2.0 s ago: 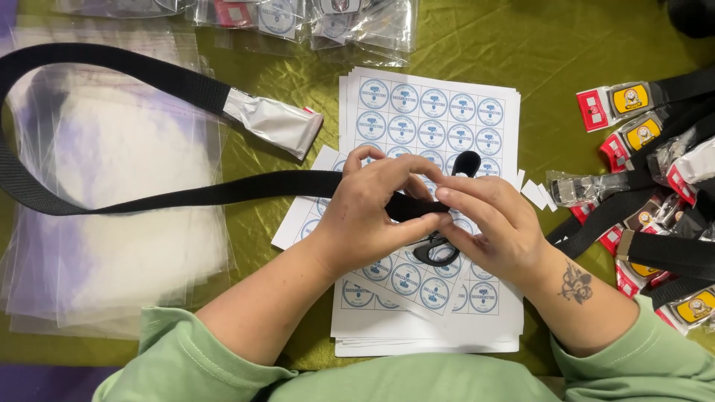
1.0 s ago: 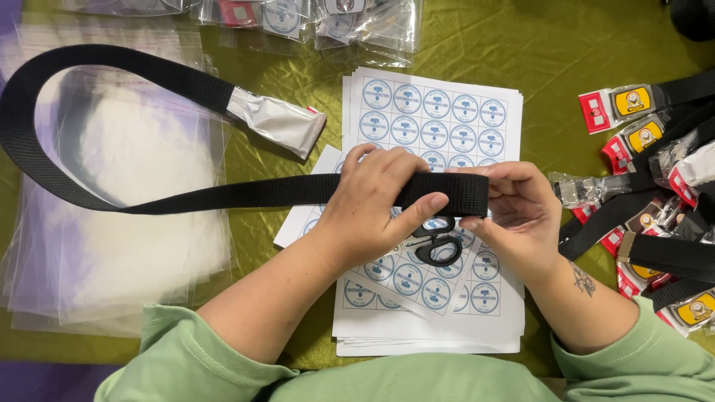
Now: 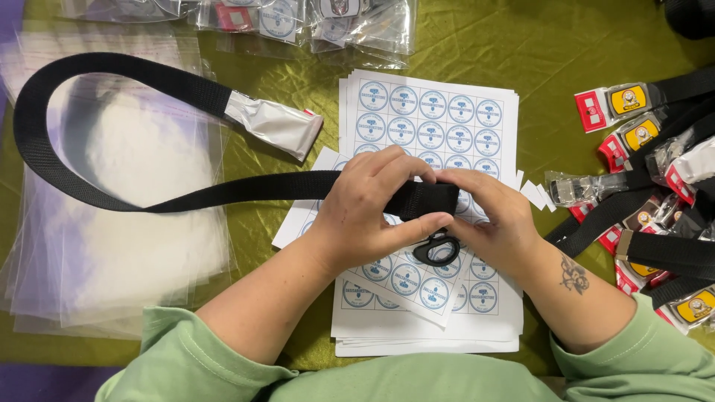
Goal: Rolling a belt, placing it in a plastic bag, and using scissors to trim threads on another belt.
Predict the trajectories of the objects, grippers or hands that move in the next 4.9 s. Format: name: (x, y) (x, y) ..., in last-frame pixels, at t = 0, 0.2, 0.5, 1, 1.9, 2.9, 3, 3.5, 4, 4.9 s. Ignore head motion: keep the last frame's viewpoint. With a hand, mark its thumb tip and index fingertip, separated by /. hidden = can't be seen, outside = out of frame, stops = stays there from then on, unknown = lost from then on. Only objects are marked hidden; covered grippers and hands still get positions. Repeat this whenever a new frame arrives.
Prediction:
black webbing belt with wrapped buckle: (268, 186) (266, 188) (270, 190) (269, 195) (275, 198) (275, 182) (275, 181) (285, 192) (286, 188) (296, 206)
left hand: (447, 212)/(433, 180) (448, 218)/(430, 181) (452, 229)/(431, 188) (449, 226)/(440, 176) (435, 216)/(434, 183) (408, 200)/(428, 198) (412, 199)/(430, 191) (430, 202)/(438, 176) (412, 195)/(428, 183) (446, 214)/(444, 170)
right hand: (432, 211)/(438, 173) (434, 213)/(440, 173) (431, 221)/(437, 183) (438, 213)/(447, 179) (435, 219)/(442, 181) (443, 223)/(439, 214) (455, 219)/(447, 219) (496, 203)/(486, 206) (445, 206)/(435, 192) (502, 177)/(490, 184)

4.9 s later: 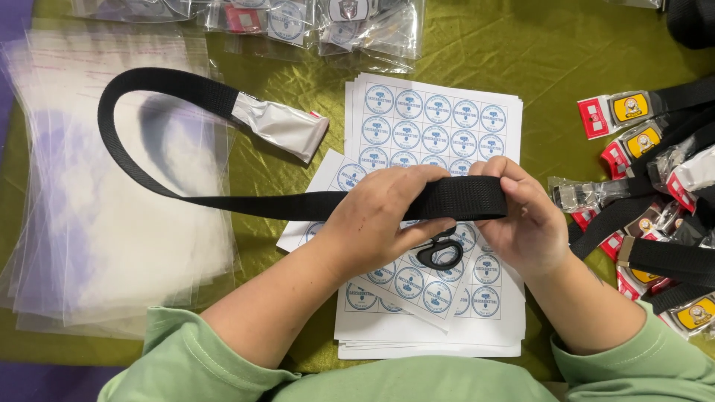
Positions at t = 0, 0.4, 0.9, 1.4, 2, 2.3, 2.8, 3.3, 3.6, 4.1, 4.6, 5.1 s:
black webbing belt with wrapped buckle: (302, 207) (302, 200) (302, 208) (308, 192) (308, 187) (307, 184) (306, 183) (311, 181) (317, 193) (317, 195) (318, 197) (322, 202)
left hand: (451, 217)/(450, 172) (449, 209)/(453, 161) (456, 238)/(463, 191) (455, 228)/(454, 167) (450, 208)/(450, 161) (450, 215)/(452, 170) (447, 221)/(452, 181) (451, 221)/(454, 167) (453, 217)/(455, 163) (450, 220)/(456, 171) (451, 228)/(462, 180) (453, 218)/(457, 157)
right hand: (507, 181)/(494, 187) (479, 190)/(462, 189) (463, 206)/(444, 203) (481, 195)/(466, 208) (497, 179)/(477, 184) (477, 185)/(458, 170) (464, 194)/(450, 192) (497, 187)/(477, 199) (515, 183)/(495, 197) (478, 199)/(460, 192) (463, 200)/(450, 203) (516, 181)/(494, 201)

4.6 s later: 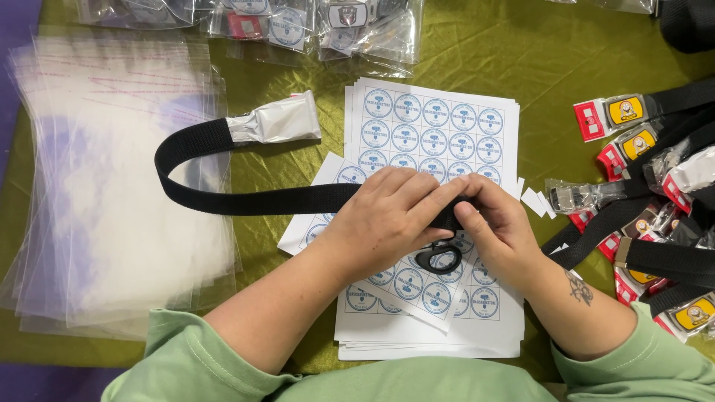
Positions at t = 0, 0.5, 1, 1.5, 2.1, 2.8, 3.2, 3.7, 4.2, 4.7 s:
left hand: (450, 229)/(460, 182) (452, 219)/(455, 160) (449, 219)/(455, 168) (446, 222)/(455, 177) (453, 227)/(457, 165) (447, 210)/(448, 157) (445, 206)/(446, 152) (439, 217)/(455, 173) (447, 224)/(457, 172) (447, 221)/(457, 169)
right hand: (461, 201)/(449, 204) (513, 183)/(492, 202) (489, 188)/(466, 189) (449, 205)/(453, 191) (485, 198)/(477, 202) (490, 201)/(478, 174) (464, 209)/(467, 172) (444, 216)/(451, 185) (459, 214)/(464, 200) (475, 200)/(472, 200)

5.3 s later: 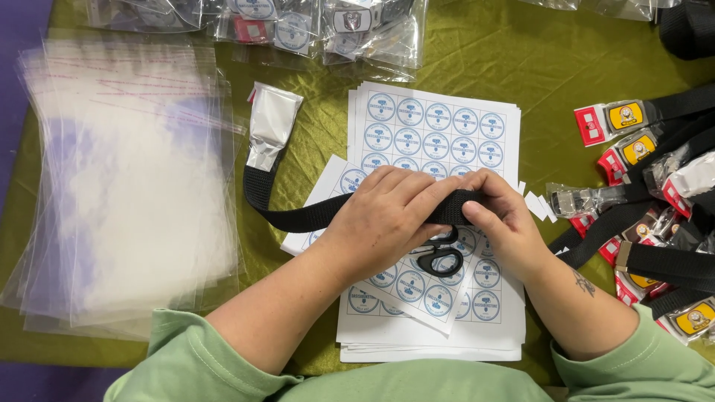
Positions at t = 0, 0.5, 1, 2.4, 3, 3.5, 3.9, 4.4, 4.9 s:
black webbing belt with wrapped buckle: (330, 211) (330, 211) (331, 210) (333, 209) (453, 210) (456, 204) (452, 210) (459, 211) (461, 208)
right hand: (469, 200)/(466, 201) (469, 201)/(464, 200) (471, 202)/(468, 202) (453, 220)/(454, 190) (485, 203)/(477, 204) (499, 192)/(484, 198) (470, 201)/(459, 192) (494, 205)/(485, 208) (495, 198)/(487, 202)

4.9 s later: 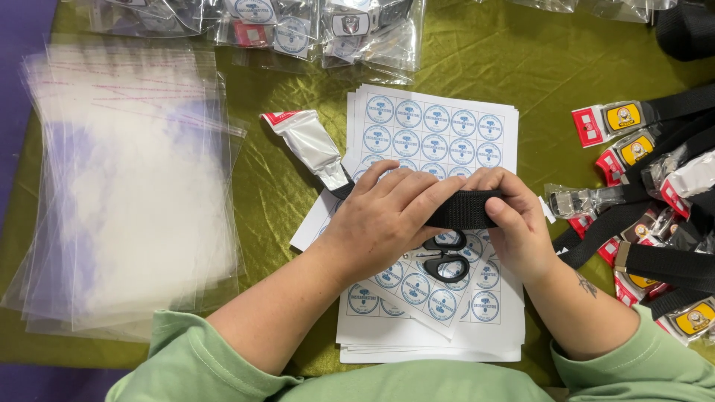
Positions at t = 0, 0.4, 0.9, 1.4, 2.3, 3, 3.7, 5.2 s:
black webbing belt with wrapped buckle: (458, 210) (453, 210) (451, 215) (454, 220) (452, 214) (449, 219) (453, 219) (446, 218)
right hand: (492, 199)/(484, 204) (478, 198)/(458, 188) (453, 219)/(453, 203) (478, 214)/(472, 212) (478, 204)/(457, 194) (460, 215)/(460, 215) (477, 207)/(473, 211) (464, 204)/(458, 210)

